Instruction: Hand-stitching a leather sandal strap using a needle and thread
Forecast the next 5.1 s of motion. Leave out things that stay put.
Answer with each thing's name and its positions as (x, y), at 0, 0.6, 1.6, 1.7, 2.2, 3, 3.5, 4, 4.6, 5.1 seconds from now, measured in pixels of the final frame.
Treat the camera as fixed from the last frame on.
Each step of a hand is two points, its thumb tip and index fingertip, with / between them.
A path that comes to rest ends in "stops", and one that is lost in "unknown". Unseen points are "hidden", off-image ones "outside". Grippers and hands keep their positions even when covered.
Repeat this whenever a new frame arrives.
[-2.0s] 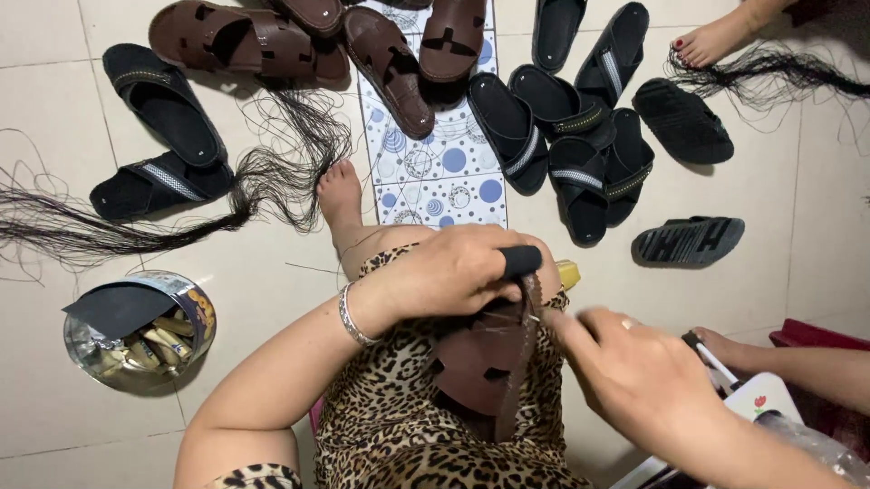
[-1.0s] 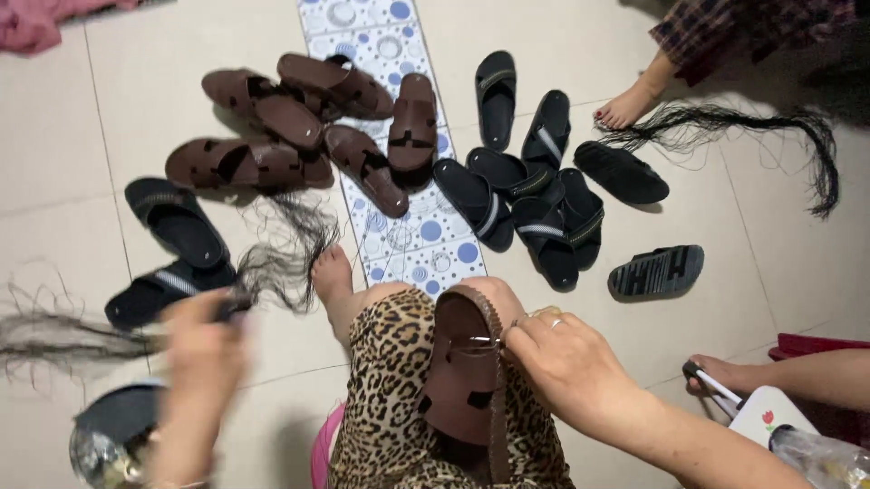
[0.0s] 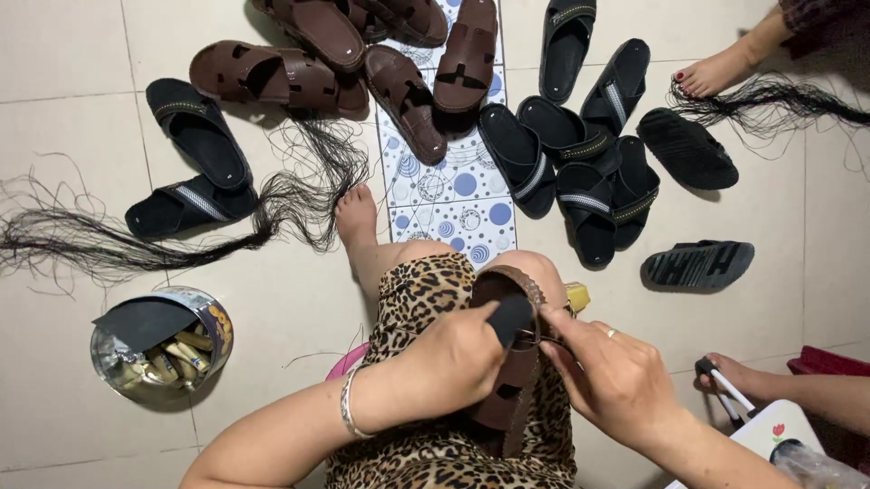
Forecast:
wooden-handled stitching awl: (560, 344) (620, 343) (741, 294) (725, 296) (584, 317) (607, 327) (606, 336) (558, 327) (576, 332) (623, 334)
strand of dark sewing thread: hidden (560, 340) (601, 300) (602, 318) (450, 258) (369, 286) (517, 326) hidden hidden (564, 327)
left hand: (509, 340)/(508, 337) (530, 331)/(500, 321) (478, 339)/(473, 348) (460, 348)/(433, 363) (331, 170)/(372, 185) (267, 246)/(256, 262) (527, 311)/(536, 291) (491, 308)/(483, 298) (494, 333)/(492, 334) (539, 316)/(546, 296)
right hand: (551, 344)/(551, 310) (604, 344)/(591, 347) (741, 269)/(739, 266) (838, 252)/(815, 260) (578, 352)/(559, 355) (608, 360)/(581, 316) (616, 358)/(564, 324) (562, 341)/(564, 326) (591, 341)/(550, 301) (611, 329)/(598, 362)

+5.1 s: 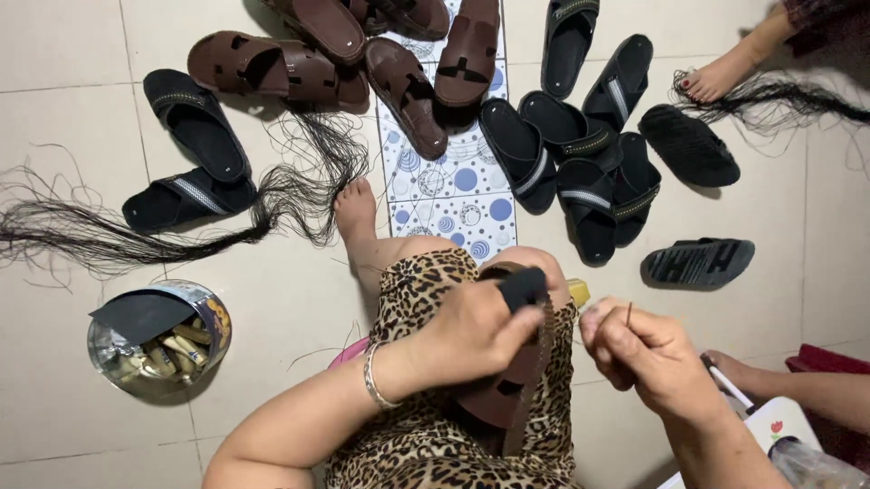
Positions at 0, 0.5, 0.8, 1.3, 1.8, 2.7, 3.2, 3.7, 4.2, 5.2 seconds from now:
wooden-handled stitching awl: (625, 333) (615, 328) (608, 324) (598, 320) (628, 314) (556, 321) (554, 317) (577, 314) (598, 312) (665, 334)
strand of dark sewing thread: (565, 326) (528, 337) (504, 344) (449, 261) (372, 268) (505, 322) (510, 329) hidden hidden (573, 324)
left hand: (541, 315)/(548, 294) (516, 319)/(527, 296) (457, 339)/(464, 346) (377, 143)/(391, 182) (257, 215)/(270, 239) (517, 299)/(505, 264) (506, 320)/(507, 323) (457, 260)/(468, 234) (545, 339)/(497, 346) (532, 319)/(514, 287)
right hand: (613, 328)/(599, 361) (592, 310)/(605, 299) (768, 260)/(782, 230) (606, 279)/(591, 332) (622, 339)/(600, 288) (552, 331)/(563, 316) (561, 326)/(554, 300) (690, 353)/(703, 288) (607, 333)/(560, 309) (656, 352)/(630, 313)

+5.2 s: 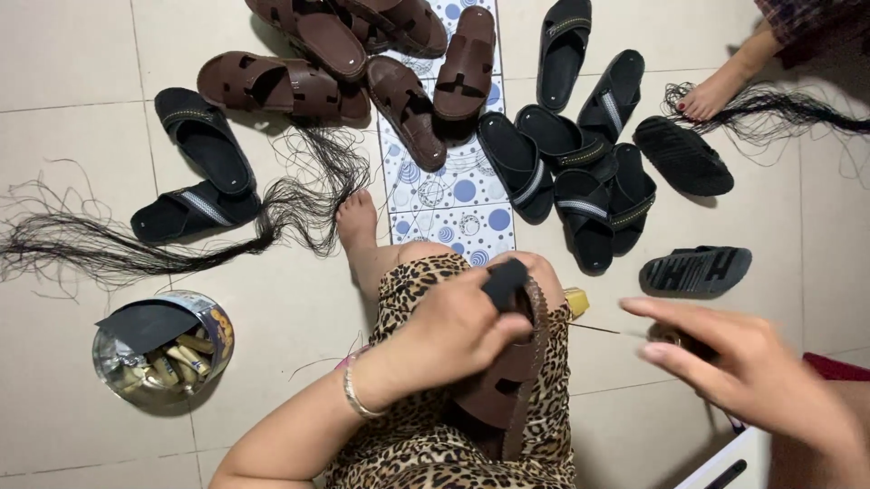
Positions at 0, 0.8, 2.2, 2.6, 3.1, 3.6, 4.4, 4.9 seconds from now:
brown leather sandal: (500, 367) (500, 360) (488, 353) (493, 369) (500, 358) (531, 340) (488, 251) (476, 222)
wooden-handled stitching awl: (658, 336) hidden (617, 330) (614, 329) (557, 361) (613, 343) (596, 299) (597, 284)
strand of dark sewing thread: (568, 326) hidden (440, 270) (545, 315) (315, 309) (288, 355) hidden hidden
left hand: (528, 321)/(510, 291) (492, 328)/(495, 316) (338, 160)/(350, 190) (498, 282)/(497, 285) (210, 299)/(237, 319) (181, 347)/(208, 356) outside unknown
right hand: (650, 354)/(624, 316) (621, 307)/(610, 299) (600, 307)/(576, 348) (595, 299)/(570, 312) (514, 358)/(558, 281) (594, 333)/(631, 269) (593, 246)/(605, 221) (613, 235)/(614, 222)

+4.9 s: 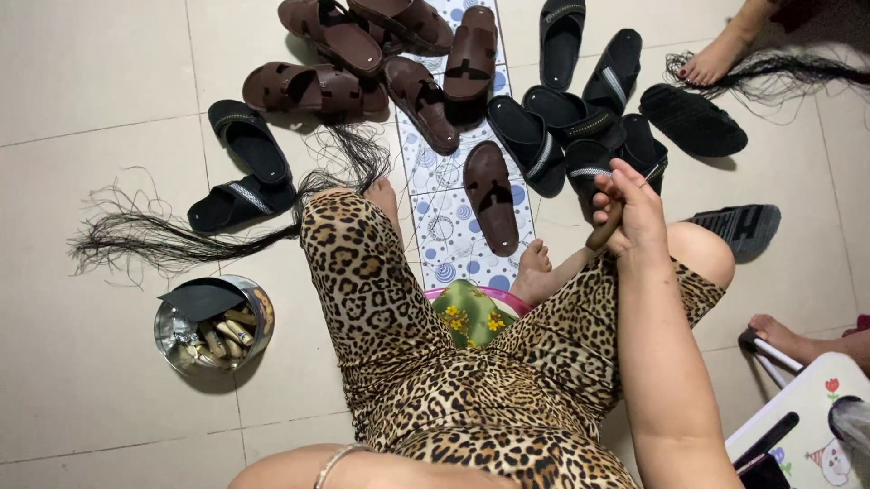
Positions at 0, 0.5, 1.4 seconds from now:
wooden-handled stitching awl: (606, 224) (506, 232) hidden
right hand: (615, 172)/(616, 163) (515, 216)/(523, 205) (492, 204)/(485, 188)

